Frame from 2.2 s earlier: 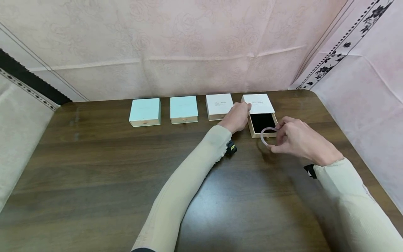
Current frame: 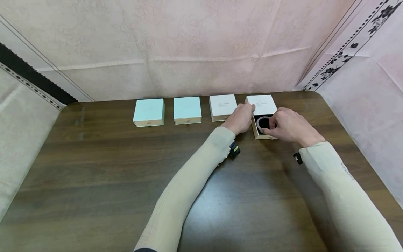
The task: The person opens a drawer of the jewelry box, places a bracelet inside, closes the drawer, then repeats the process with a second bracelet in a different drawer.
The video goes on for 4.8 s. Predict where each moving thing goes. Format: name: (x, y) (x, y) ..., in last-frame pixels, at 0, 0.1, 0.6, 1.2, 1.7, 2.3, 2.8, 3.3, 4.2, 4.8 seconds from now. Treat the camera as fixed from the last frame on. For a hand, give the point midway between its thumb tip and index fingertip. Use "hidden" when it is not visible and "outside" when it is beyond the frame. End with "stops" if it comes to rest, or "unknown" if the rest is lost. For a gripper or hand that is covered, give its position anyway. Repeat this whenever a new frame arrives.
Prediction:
right hand: (268, 132) (267, 132) (265, 132) (266, 126) (272, 128) (273, 139) (271, 142) (272, 140) (275, 138) (274, 136)

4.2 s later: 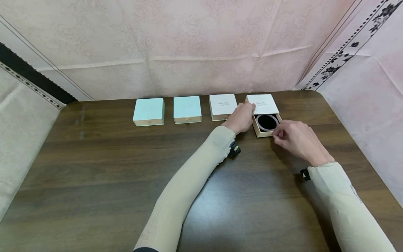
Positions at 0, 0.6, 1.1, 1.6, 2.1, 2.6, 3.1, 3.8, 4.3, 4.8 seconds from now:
right hand: (275, 137) (274, 136) (273, 135) (273, 133) (273, 133) (272, 132) (272, 131) (271, 130) stops

